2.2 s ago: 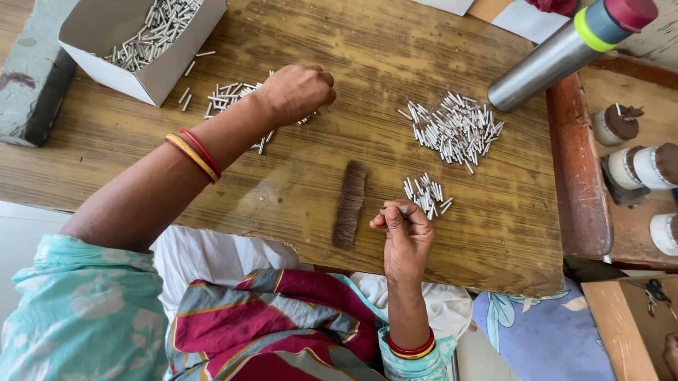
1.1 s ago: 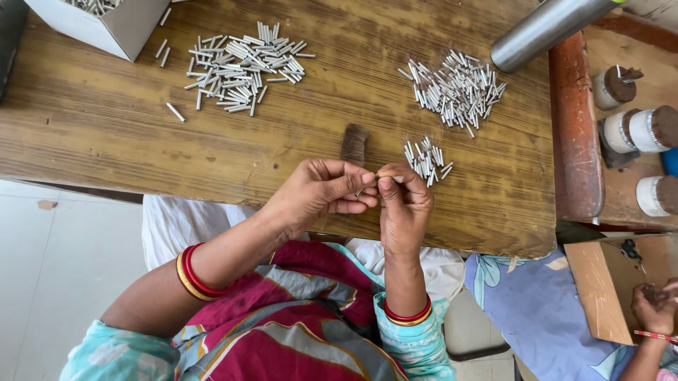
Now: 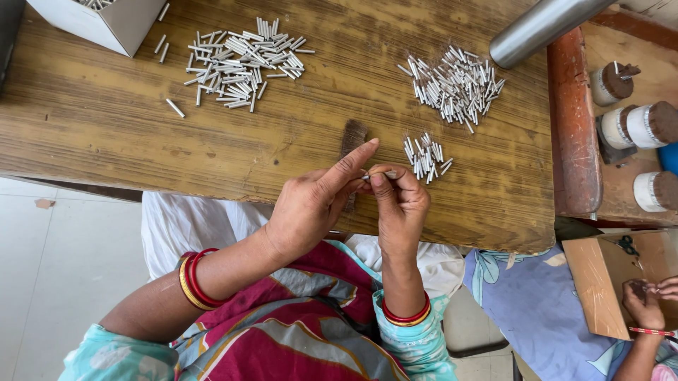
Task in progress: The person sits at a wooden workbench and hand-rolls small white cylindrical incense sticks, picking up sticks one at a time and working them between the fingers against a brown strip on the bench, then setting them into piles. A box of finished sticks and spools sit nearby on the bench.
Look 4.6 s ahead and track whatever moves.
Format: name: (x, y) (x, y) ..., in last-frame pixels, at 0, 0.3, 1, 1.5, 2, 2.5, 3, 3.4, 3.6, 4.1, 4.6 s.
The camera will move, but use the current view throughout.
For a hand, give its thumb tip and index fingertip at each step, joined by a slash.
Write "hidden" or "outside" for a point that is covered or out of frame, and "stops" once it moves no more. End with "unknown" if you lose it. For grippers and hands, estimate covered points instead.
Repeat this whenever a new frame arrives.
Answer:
small white tube: (366, 177) (365, 176) (367, 179) (368, 179) (376, 183) (407, 168) stops
tuft of brown bristles: (379, 175) (378, 175) hidden hidden (379, 182) (403, 165) hidden hidden hidden hidden hidden
left hand: (357, 188)/(368, 141) (344, 192)/(369, 146) (342, 194)/(377, 147) (358, 182)/(365, 147) (359, 185)/(366, 177) (359, 216)/(367, 163) (309, 156)/(341, 121) (327, 151)/(335, 114) (344, 197)/(355, 185) (312, 152)/(335, 120) (342, 203)/(350, 192)
right hand: (375, 175)/(374, 171) (369, 177)/(369, 171) (368, 179)/(368, 170) (372, 182)/(375, 170) (372, 188)/(390, 181) (407, 176)/(420, 163) (441, 178)/(414, 127) (421, 172)/(415, 130) (362, 202)/(366, 182) (439, 178)/(417, 130) (367, 200)/(368, 190)

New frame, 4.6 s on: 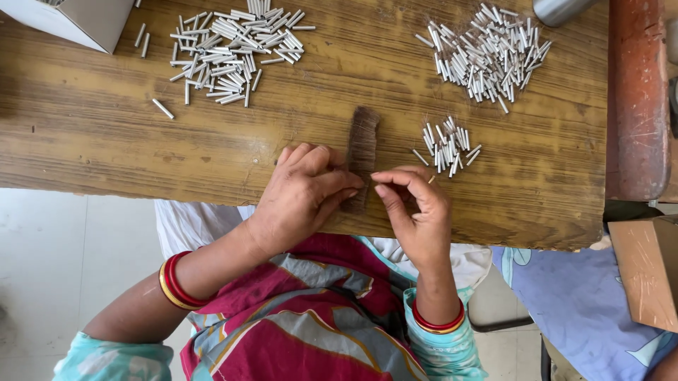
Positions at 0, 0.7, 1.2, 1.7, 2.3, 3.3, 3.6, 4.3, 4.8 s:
small white tube: hidden hidden hidden hidden hidden hidden hidden (335, 78) (364, 182)
tuft of brown bristles: hidden hidden hidden (366, 181) (380, 178) (385, 163) (379, 173) (407, 156) (396, 162)
left hand: (349, 195)/(357, 181) (344, 188)/(353, 176) (349, 192)/(361, 176) (353, 196)/(363, 182) (360, 179)/(368, 183) (358, 162)/(368, 165) (358, 165)/(367, 170) (332, 87)/(338, 63) (368, 158)/(380, 164)
right hand: (379, 187)/(379, 177) (371, 189)/(370, 172) (367, 191)/(368, 175) (370, 189)/(370, 173) (373, 191)/(373, 162) (431, 164)/(430, 155) (376, 177)/(378, 168) (408, 159)/(406, 153) (392, 163)/(391, 158)

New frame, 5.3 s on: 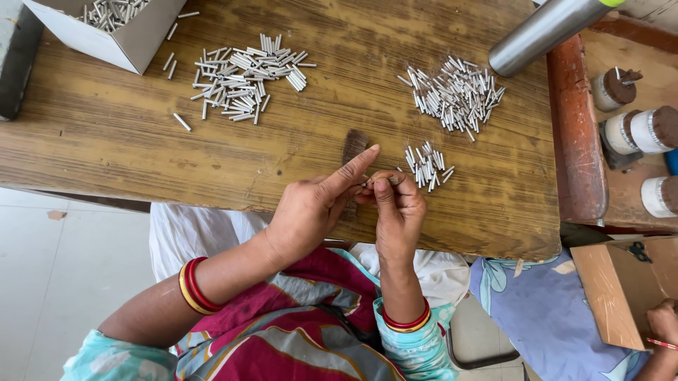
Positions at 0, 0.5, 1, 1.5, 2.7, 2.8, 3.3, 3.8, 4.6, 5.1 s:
small white tube: (366, 184) (363, 184) (365, 183) (366, 183) (373, 185) (381, 188) (390, 180) hidden hidden hidden
left hand: (350, 195)/(372, 148) (343, 198)/(369, 149) (341, 198)/(370, 153) (347, 195)/(376, 150) (349, 182)/(369, 158) (344, 193)/(378, 159) (346, 203)/(375, 153) (318, 156)/(338, 124) (342, 198)/(348, 188) (347, 203)/(354, 189)
right hand: (381, 180)/(374, 180) (373, 181)/(370, 179) (364, 185)/(364, 180) (372, 184)/(370, 174) (375, 191)/(394, 188) (376, 190)/(395, 188) (391, 186)/(411, 183) (438, 175)/(421, 127) (361, 202)/(361, 182) (363, 199)/(363, 185)

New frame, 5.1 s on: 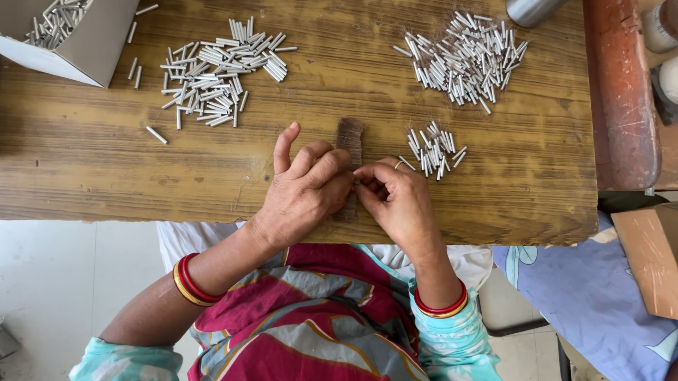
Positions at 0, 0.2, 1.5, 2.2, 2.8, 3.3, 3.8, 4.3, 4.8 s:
small white tube: hidden hidden hidden hidden hidden (349, 185) (346, 167) (356, 170) (356, 169)
tuft of brown bristles: hidden (354, 181) (362, 177) (363, 175) (390, 161) (379, 165) (378, 165) (374, 163) (370, 168)
left hand: (342, 195)/(347, 179) (341, 195)/(350, 176) (347, 178)/(359, 183) (340, 174)/(349, 177) (275, 54)/(276, 55) (348, 175)/(364, 172) (348, 180)/(357, 166) (348, 180)/(352, 132) (334, 184)/(354, 136)
right hand: (360, 187)/(358, 173) (360, 188)/(359, 174) (368, 181)/(366, 175) (363, 178)/(365, 173) (387, 164)/(384, 159) (378, 169)/(379, 164) (373, 165)/(371, 165) (368, 164)/(366, 160) (362, 169)/(360, 162)

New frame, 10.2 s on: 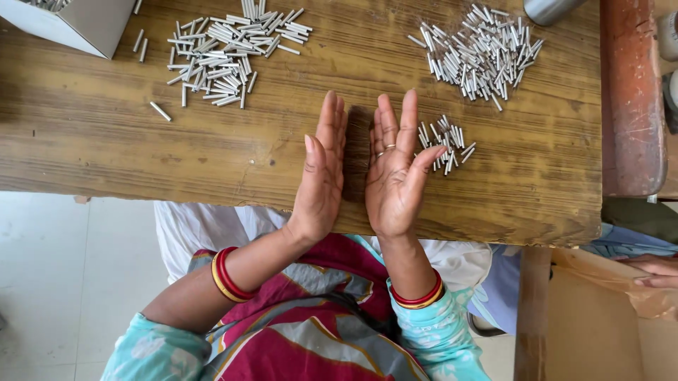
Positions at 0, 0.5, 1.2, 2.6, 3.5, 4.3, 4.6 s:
small white tube: hidden hidden hidden hidden (339, 116) (366, 162) (368, 161)
tuft of brown bristles: hidden hidden (363, 168) (369, 157) (382, 153) (395, 143) (391, 144)
left hand: (309, 140)/(328, 96) (341, 174)/(350, 161) (349, 185)/(356, 167) (355, 160)/(368, 164) (333, 115)/(336, 114) (366, 148)/(380, 147) (362, 149)/(371, 150)
right hand: (445, 153)/(412, 95) (367, 171)/(365, 148) (365, 176)/(364, 161) (374, 161)/(374, 155) (379, 156)/(380, 151) (395, 146)/(396, 142) (383, 146)/(384, 142)

